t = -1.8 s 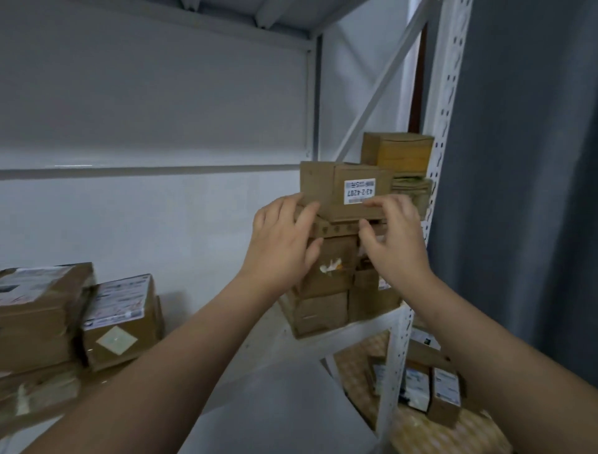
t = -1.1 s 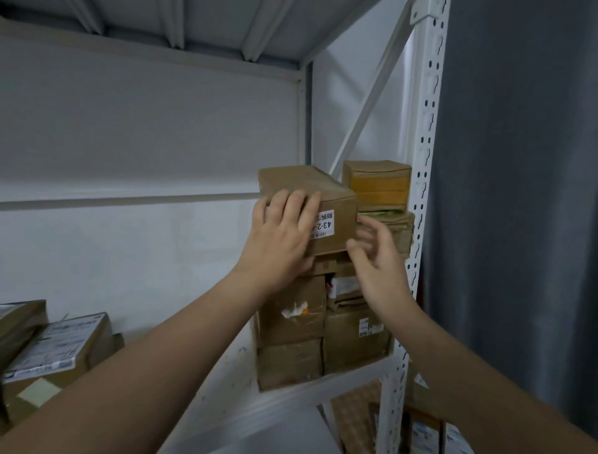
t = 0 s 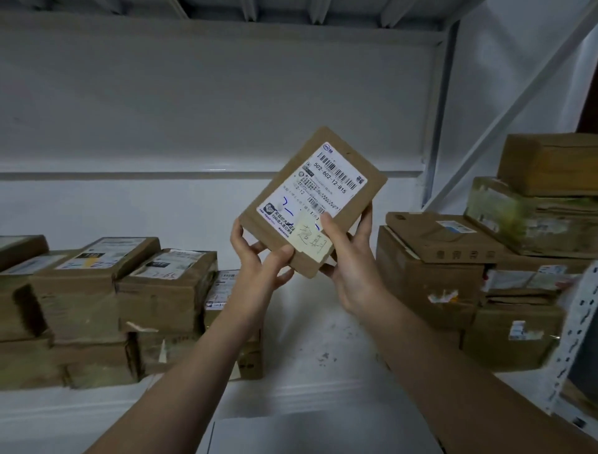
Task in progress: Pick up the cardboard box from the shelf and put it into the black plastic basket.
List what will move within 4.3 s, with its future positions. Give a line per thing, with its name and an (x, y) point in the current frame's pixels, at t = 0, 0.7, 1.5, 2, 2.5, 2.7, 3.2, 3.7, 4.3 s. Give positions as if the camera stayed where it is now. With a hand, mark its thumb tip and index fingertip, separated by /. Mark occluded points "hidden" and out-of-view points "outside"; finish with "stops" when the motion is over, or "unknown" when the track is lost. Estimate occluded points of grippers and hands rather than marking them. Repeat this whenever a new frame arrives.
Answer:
small cardboard box with white label and yellow note: (313, 200) (308, 235) (307, 325) outside hidden hidden hidden hidden hidden
left hand: (291, 246)/(251, 208) (274, 249)/(283, 233) (264, 331)/(273, 308) outside outside unknown
right hand: (318, 217)/(359, 193) (341, 229)/(345, 206) (343, 312)/(345, 284) outside unknown

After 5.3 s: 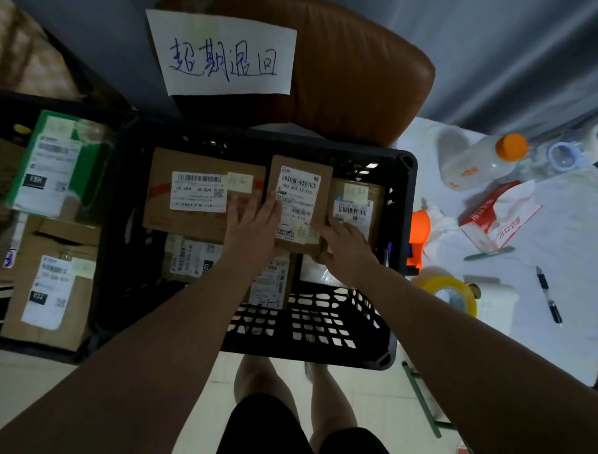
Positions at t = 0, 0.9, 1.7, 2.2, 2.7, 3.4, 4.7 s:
small cardboard box with white label and yellow note: (297, 204) (261, 375) hidden hidden hidden hidden hidden

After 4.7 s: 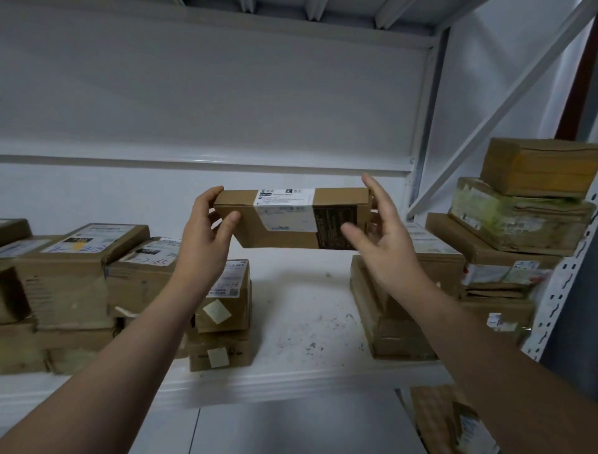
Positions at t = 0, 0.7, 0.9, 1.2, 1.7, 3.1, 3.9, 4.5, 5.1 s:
flat cardboard box with blue-white sticker: (292, 217) (295, 279) (289, 320) (280, 315) stops
thick cardboard box with large white label and torn sticker: (428, 267) (428, 267) (428, 267) (428, 267) (428, 267) (405, 254) (408, 227) (395, 233) (405, 331)
left hand: (233, 210)/(222, 183) (226, 330)/(235, 284) (223, 323)/(235, 291) (225, 319)/(235, 283) (253, 337)/(240, 287) (374, 263)/(374, 265) (385, 297)/(374, 250) (392, 320)/(353, 256) outside/(338, 339)
right hand: (343, 225)/(360, 175) (306, 305)/(289, 281) (301, 344)/(280, 327) (277, 344)/(269, 318) (264, 330)/(262, 320) (442, 258)/(446, 273) (438, 263)/(450, 233) (431, 278)/(445, 241) (409, 404)/(456, 363)

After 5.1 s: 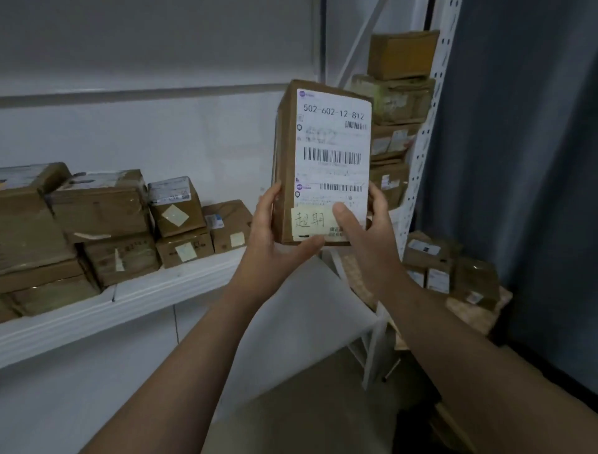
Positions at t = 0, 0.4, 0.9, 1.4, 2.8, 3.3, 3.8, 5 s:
thick cardboard box with large white label and torn sticker: (324, 165) (430, 314) outside outside outside outside stops
left hand: (320, 240)/(284, 184) (413, 385)/(388, 319) outside outside outside outside outside (325, 212)/(309, 190)
right hand: (333, 205)/(356, 179) (440, 355)/(466, 334) outside outside outside outside outside (365, 197)/(360, 184)

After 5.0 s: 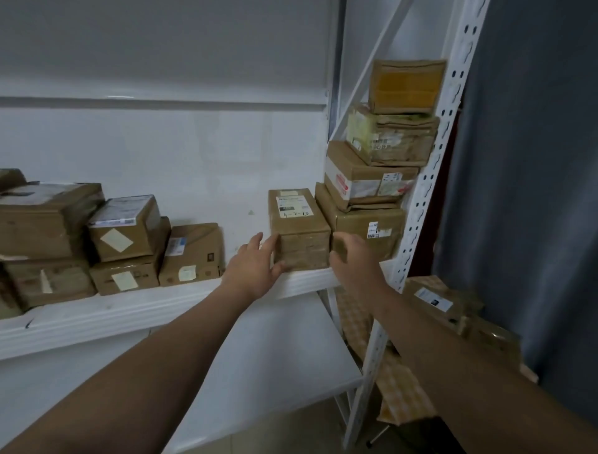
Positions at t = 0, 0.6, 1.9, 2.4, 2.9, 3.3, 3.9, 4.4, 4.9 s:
long cardboard box marked 4-3-13: (299, 227) (283, 223) (265, 181) (265, 187) (274, 219) (278, 305) outside outside hidden
left hand: (286, 259)/(274, 229) (267, 228)/(264, 234) (220, 198)/(222, 175) (220, 204)/(223, 182) (247, 239)/(231, 213) (239, 313)/(248, 291) outside outside unknown
right hand: (334, 250)/(333, 232) (295, 224)/(306, 219) (266, 206)/(277, 178) (268, 210)/(284, 181) (279, 246)/(297, 221) (270, 352)/(311, 308) outside unknown

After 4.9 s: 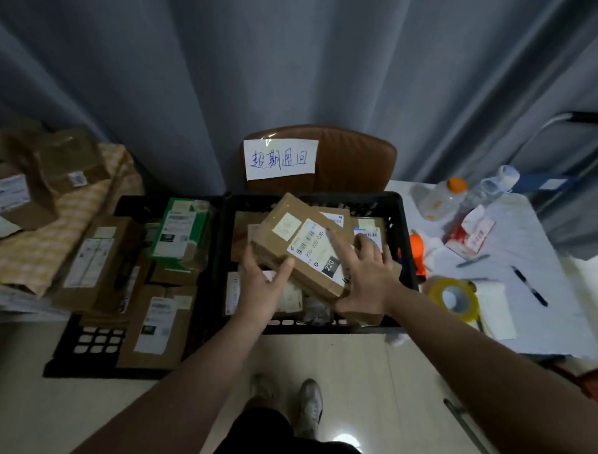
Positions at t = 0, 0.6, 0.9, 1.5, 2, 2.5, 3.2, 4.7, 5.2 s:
thick cardboard box with large white label and torn sticker: (245, 293) (245, 293) (245, 293) (266, 290) (266, 287) (262, 287) (262, 294) stops
long cardboard box marked 4-3-13: (313, 253) (361, 273) (368, 272) (364, 277) (358, 278) (357, 277) (328, 236) (273, 212) (209, 226)
left hand: (293, 258)/(256, 236) (311, 280)/(306, 267) (310, 276)/(306, 267) (275, 316)/(270, 287) (278, 312)/(279, 264) (271, 317)/(288, 269) (287, 243)/(270, 226) (183, 237)/(159, 206) outside
right hand: (326, 302)/(333, 224) (375, 312)/(352, 255) (377, 312)/(356, 264) (379, 319)/(353, 265) (339, 321)/(337, 267) (327, 317)/(317, 264) (300, 278)/(289, 224) (251, 215)/(250, 191) outside

